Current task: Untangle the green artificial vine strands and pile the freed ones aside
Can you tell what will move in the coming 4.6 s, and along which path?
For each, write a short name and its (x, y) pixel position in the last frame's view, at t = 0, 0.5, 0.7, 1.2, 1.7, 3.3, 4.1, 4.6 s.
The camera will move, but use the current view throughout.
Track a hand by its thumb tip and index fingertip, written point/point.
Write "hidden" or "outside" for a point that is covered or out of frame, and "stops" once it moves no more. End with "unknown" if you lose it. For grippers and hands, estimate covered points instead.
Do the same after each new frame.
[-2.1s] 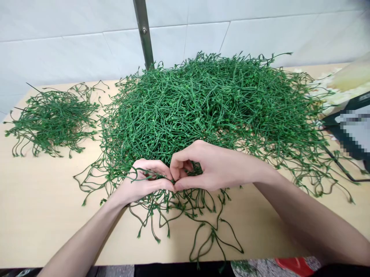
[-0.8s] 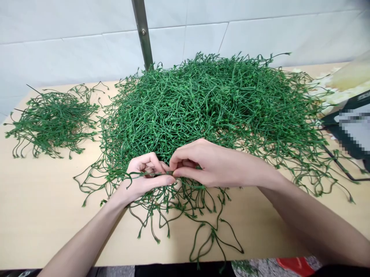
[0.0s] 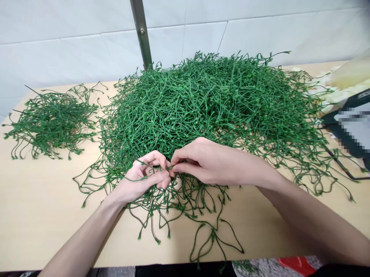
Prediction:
green artificial vine sprig: (156, 170) (153, 179) (154, 178) (148, 187) (145, 173) (152, 170) (149, 177) (142, 166)
left hand: (170, 173)/(163, 170) (173, 185)/(165, 173) (173, 195)/(168, 173) (157, 220)/(159, 190) (158, 185)/(153, 177) unknown
right hand: (174, 167)/(173, 177) (164, 205)/(172, 187) (159, 211)/(174, 182) (156, 230)/(171, 190) (159, 184)/(175, 161) (175, 173)/(162, 175) (149, 202)/(177, 192) (174, 136)/(177, 135)

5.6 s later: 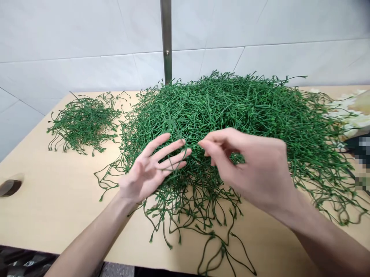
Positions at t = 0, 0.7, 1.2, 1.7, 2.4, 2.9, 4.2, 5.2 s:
green artificial vine sprig: (180, 154) (244, 103) (189, 153) (177, 161) (186, 154) (189, 159) (178, 162) (180, 167)
left hand: (144, 159)/(169, 135) (162, 155)/(166, 154) (192, 198)/(186, 161) (173, 159)/(154, 154) (163, 152)/(149, 156) (166, 163)/(169, 153) (171, 161)/(168, 163) (177, 167)/(175, 173)
right hand: (204, 144)/(201, 150) (278, 87)/(270, 103) (194, 150)/(195, 156) (195, 169)/(189, 168) (224, 146)/(221, 146) (211, 147)/(206, 146) (191, 170)/(187, 163) (197, 168)/(200, 174)

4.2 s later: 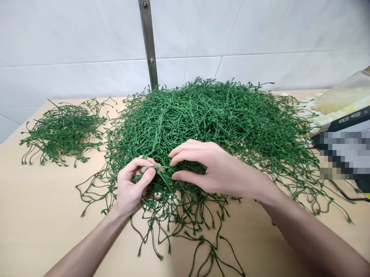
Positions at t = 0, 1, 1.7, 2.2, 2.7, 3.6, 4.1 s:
green artificial vine sprig: (162, 169) (165, 173) (161, 177) (168, 177) (155, 180) (165, 175) (169, 174)
left hand: (155, 169)/(153, 170) (162, 174)/(161, 181) (169, 188)/(159, 173) (169, 184)/(170, 193) (156, 179)/(151, 191) (168, 180)/(167, 178) (168, 181)/(165, 185)
right hand: (173, 177)/(170, 170) (181, 174)/(185, 179) (174, 178)/(180, 189) (159, 185)/(180, 193) (173, 164)/(184, 182) (170, 185)/(169, 181) (175, 178)/(178, 184)

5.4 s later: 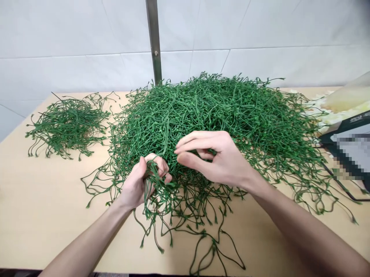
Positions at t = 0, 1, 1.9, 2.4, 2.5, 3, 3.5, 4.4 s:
green artificial vine sprig: (158, 173) (166, 169) (174, 171) (173, 181) (173, 181) (170, 180) (172, 177) (152, 168)
left hand: (148, 156)/(161, 174) (165, 166)/(164, 171) (176, 175)/(172, 185) (182, 212)/(156, 196) (183, 214)/(161, 198) (183, 230)/(172, 196) (184, 212)/(155, 193) (147, 179)/(147, 179)
right hand: (176, 156)/(185, 164) (172, 174)/(173, 170) (185, 169)/(180, 177) (165, 215)/(183, 195) (165, 224)/(189, 198) (167, 237)/(191, 192) (168, 221)/(193, 195) (175, 176)/(195, 170)

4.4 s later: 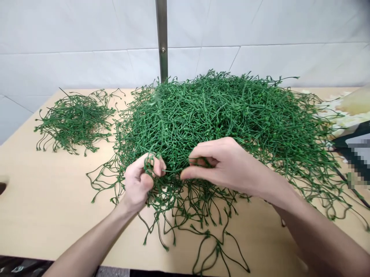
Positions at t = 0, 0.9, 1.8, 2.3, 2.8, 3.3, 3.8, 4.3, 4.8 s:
green artificial vine sprig: (159, 165) (171, 163) (171, 162) (177, 163) (179, 166) (179, 166) (181, 176) (184, 183) (177, 176)
left hand: (154, 176)/(153, 176) (170, 165)/(172, 168) (171, 164)/(167, 162) (173, 167)/(177, 163) (178, 174)/(172, 173) (177, 175)/(163, 181) (177, 231)/(166, 180) (190, 222)/(171, 199) (179, 229)/(153, 192)
right hand: (181, 175)/(202, 169) (178, 173)/(179, 178) (172, 175)/(174, 166) (181, 169)/(181, 166) (185, 168)/(184, 175) (192, 168)/(187, 180) (173, 225)/(192, 193) (173, 237)/(193, 197) (164, 242)/(179, 199)

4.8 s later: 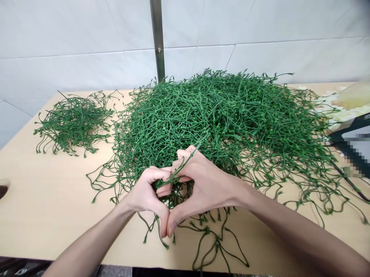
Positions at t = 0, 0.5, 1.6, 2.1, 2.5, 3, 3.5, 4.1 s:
green artificial vine sprig: (175, 174) (163, 165) (163, 159) (169, 156) (170, 159) (173, 161) (175, 162) (177, 168)
left hand: (176, 225)/(151, 190) (171, 186)/(140, 184) (160, 160)/(161, 162) (169, 166)/(163, 160) (170, 164)/(167, 167) (173, 169)/(167, 168) (175, 166)/(169, 168) (176, 173)/(173, 172)
right hand: (162, 238)/(177, 197) (161, 193)/(204, 181) (170, 165)/(169, 164) (177, 161)/(175, 162) (174, 167)/(174, 167) (176, 168)/(177, 170) (180, 169)/(179, 177) (184, 169)/(186, 178)

